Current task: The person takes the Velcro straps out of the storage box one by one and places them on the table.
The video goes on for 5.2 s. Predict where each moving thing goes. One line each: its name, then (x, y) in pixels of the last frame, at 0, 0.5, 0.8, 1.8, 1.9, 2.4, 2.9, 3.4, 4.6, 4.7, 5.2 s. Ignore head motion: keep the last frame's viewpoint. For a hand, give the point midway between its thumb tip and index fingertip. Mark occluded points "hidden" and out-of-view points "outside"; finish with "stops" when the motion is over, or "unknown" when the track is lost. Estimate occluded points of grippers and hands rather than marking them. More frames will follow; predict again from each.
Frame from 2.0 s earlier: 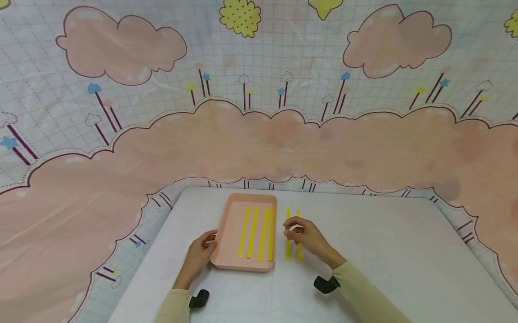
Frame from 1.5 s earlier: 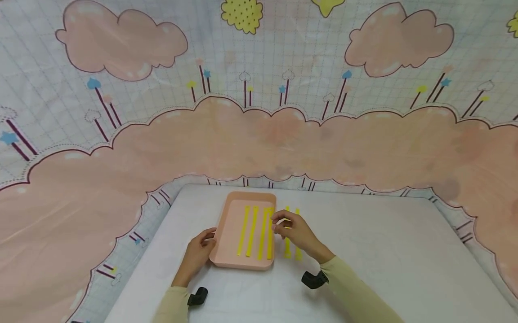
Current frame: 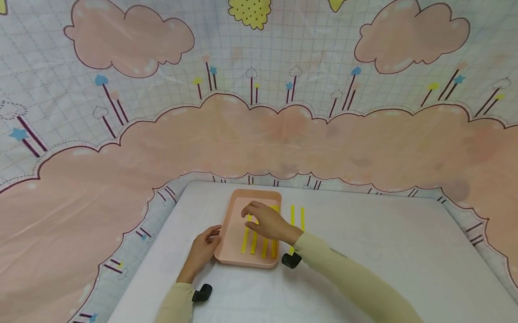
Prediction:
yellow Velcro strap: (247, 230) (247, 230) (247, 230) (247, 230) (247, 230) (246, 230) (245, 227) (243, 222) (257, 218) (259, 217) (268, 214)
right hand: (238, 221) (236, 219) (237, 221) (239, 227) (238, 227) (237, 227) (239, 223) (238, 221) (252, 214) (253, 214) (260, 211)

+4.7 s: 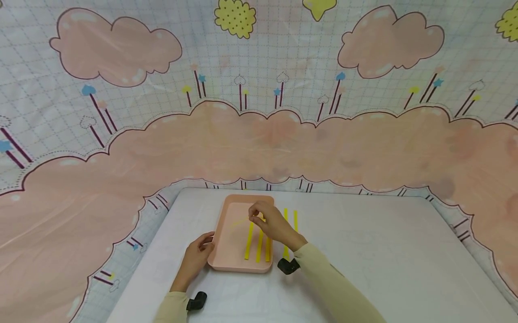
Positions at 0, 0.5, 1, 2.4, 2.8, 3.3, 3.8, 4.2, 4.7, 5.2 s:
yellow Velcro strap: (250, 221) (259, 218) (266, 218) (302, 231) (307, 232) (314, 233) stops
right hand: (245, 218) (252, 215) (262, 215) (297, 224) (303, 225) (310, 225) (309, 226) stops

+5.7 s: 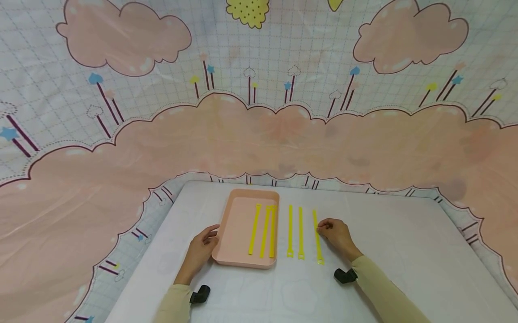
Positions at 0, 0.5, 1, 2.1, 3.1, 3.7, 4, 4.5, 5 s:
right hand: (313, 228) (314, 228) (311, 225) (290, 224) (273, 222) (261, 223) (254, 223) (249, 225) (247, 227)

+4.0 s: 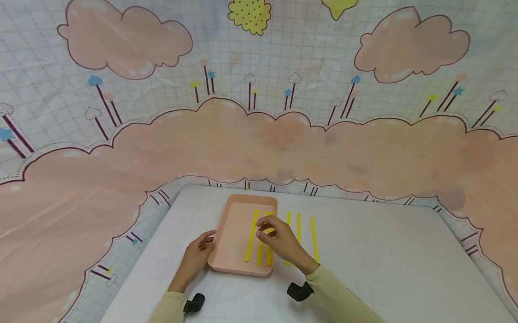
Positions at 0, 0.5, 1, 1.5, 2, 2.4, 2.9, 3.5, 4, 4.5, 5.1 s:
right hand: (251, 229) (246, 231) (244, 233) (244, 233) (244, 235) (243, 234) (244, 233) (245, 236) (242, 238) stops

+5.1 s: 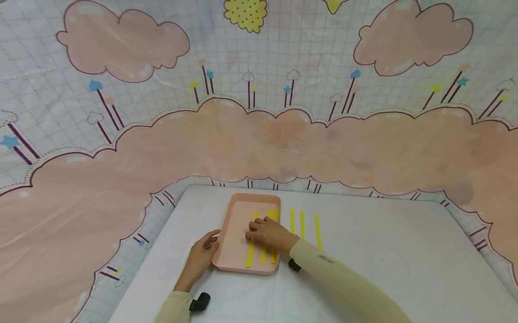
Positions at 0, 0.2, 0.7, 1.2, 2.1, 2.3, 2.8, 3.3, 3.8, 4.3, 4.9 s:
yellow Velcro strap: (253, 241) (251, 242) (252, 243) (251, 242) (252, 230) (255, 230) (264, 225) (278, 223) (285, 219) (295, 222) (314, 225)
right hand: (245, 239) (244, 241) (245, 245) (242, 241) (247, 230) (251, 229) (260, 226) (271, 219) (280, 213) (290, 217) (309, 218)

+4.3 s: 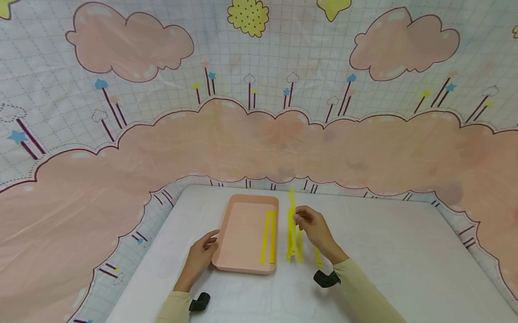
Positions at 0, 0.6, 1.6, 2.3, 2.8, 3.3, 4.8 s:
yellow Velcro strap: (293, 220) (311, 223) (330, 232) (329, 235) stops
right hand: (288, 215) (307, 217) (325, 225) (326, 229) (326, 232) (327, 232) (292, 234)

